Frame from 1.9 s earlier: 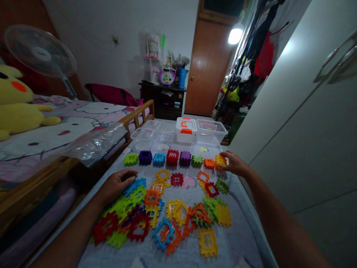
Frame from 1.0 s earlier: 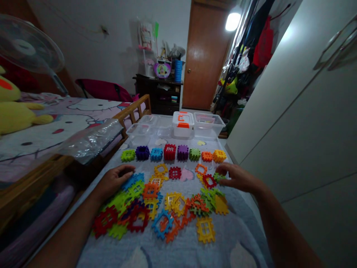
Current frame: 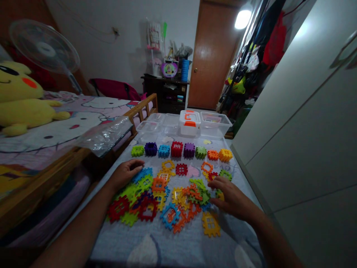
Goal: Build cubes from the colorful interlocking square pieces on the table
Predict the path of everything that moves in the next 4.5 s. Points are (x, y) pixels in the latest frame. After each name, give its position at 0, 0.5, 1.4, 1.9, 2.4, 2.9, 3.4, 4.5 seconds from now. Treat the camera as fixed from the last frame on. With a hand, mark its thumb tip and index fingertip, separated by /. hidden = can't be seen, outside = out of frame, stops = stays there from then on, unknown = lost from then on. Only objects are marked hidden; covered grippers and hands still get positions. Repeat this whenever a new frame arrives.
orange triangle piece: (193, 192) (194, 176) (201, 170) stops
green triangle piece: (197, 190) (193, 181) (197, 178) (194, 178) stops
green square piece: (203, 195) (203, 196) (203, 197) (202, 193) (202, 182) (202, 182) (201, 179) (201, 149)
right hand: (211, 201)/(206, 187) (199, 184)/(196, 182) (207, 178)/(205, 174) (207, 201)/(199, 192) (207, 185)/(205, 179) (202, 190)/(204, 178) (201, 183)/(203, 172) (205, 154)/(202, 146)

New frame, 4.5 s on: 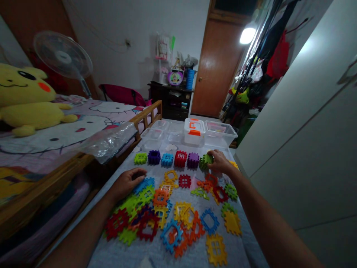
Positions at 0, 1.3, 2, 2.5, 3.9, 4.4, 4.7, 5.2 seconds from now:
green square window piece: (231, 191) (230, 188) (220, 190) (219, 187) (229, 211) (231, 206) (215, 163) (206, 158)
solid yellow square piece: (232, 223) (232, 223) (231, 221) (220, 205) (201, 200) stops
right hand: (210, 165)/(207, 156) (227, 192)/(227, 180) (233, 225)/(230, 208) (218, 215)/(215, 200) (227, 219)/(226, 203) (229, 211)/(227, 199) (214, 171)/(213, 160) (207, 164)/(205, 156)

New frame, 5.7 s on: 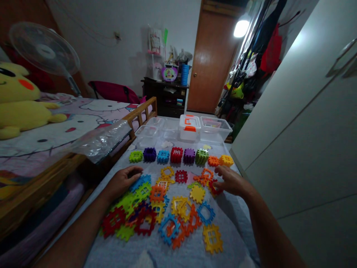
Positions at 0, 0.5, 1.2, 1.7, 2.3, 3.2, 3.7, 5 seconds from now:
red square frame piece: (215, 188) (215, 181) (183, 192) (185, 191) (183, 192) (183, 192) (183, 191) (177, 153)
red square window piece: (181, 176) (181, 176) (181, 176) (179, 177) (183, 189) (183, 189) (183, 189) (177, 151)
right hand: (215, 182)/(214, 175) (215, 179)/(212, 180) (189, 185)/(185, 184) (183, 181)/(182, 179) (186, 182)/(184, 185) (188, 199)/(180, 186) (190, 196)/(182, 187) (178, 156)/(177, 146)

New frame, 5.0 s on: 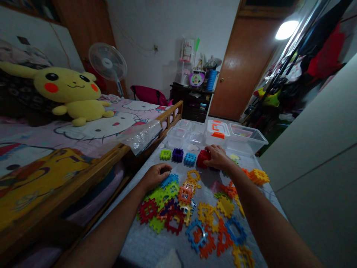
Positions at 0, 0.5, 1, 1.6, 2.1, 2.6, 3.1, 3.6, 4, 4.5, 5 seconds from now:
orange square window piece: (186, 194) (185, 194) (189, 192) (228, 187) (234, 192) (224, 191) (250, 193) (251, 195) (252, 197) (251, 196) (250, 173)
orange square frame piece: (234, 187) (234, 187) (234, 187) (234, 187) (234, 187) (234, 187) (234, 187) (235, 188) (255, 195) (253, 194) (253, 171)
right hand: (205, 161)/(205, 150) (188, 193)/(187, 182) (192, 196)/(188, 192) (230, 185)/(226, 179) (240, 191)/(235, 187) (232, 191)/(230, 188) (252, 191)/(250, 186) (233, 190)/(234, 181) (256, 190)/(258, 182) (249, 198)/(251, 192) (250, 180)/(250, 169)

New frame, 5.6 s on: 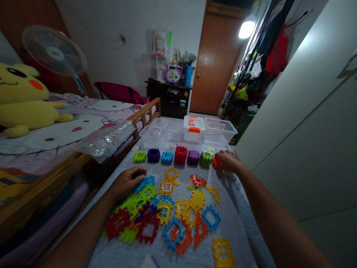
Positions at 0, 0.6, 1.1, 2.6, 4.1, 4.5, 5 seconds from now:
lime square frame piece: hidden hidden (147, 193) (158, 189) (142, 175) (127, 193) (122, 191)
red square arch piece: (148, 229) (148, 229) (148, 229) (166, 213) (174, 229) stops
left hand: (147, 176)/(147, 173) (147, 177)/(147, 174) (144, 176)/(145, 172) (159, 217)/(157, 196) (145, 176)/(146, 177) (125, 199)/(132, 190) (140, 203)/(147, 192)
right hand: (216, 167)/(215, 158) (212, 187)/(208, 178) (204, 184)/(200, 182) (207, 185)/(205, 183) stops

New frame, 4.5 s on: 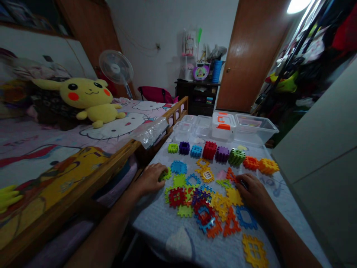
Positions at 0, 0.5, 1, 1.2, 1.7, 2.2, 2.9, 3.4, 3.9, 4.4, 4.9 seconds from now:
lime square frame piece: (165, 175) (162, 172) (162, 172) (162, 172) (162, 172) (162, 172) (166, 175) (166, 175) (172, 148) stops
solid lime square piece: (180, 181) (180, 180) (181, 181) (181, 179) (185, 178) (184, 176) (166, 172) (166, 172) (172, 146) stops
left hand: (163, 179)/(168, 174) (175, 185)/(180, 177) (177, 188)/(183, 175) (176, 185)/(183, 177) (181, 180)/(189, 172) (181, 182)/(187, 168) (167, 180)/(170, 167) (166, 180)/(169, 169) (170, 153)/(173, 144) (172, 152)/(177, 146) (173, 152)/(178, 139)

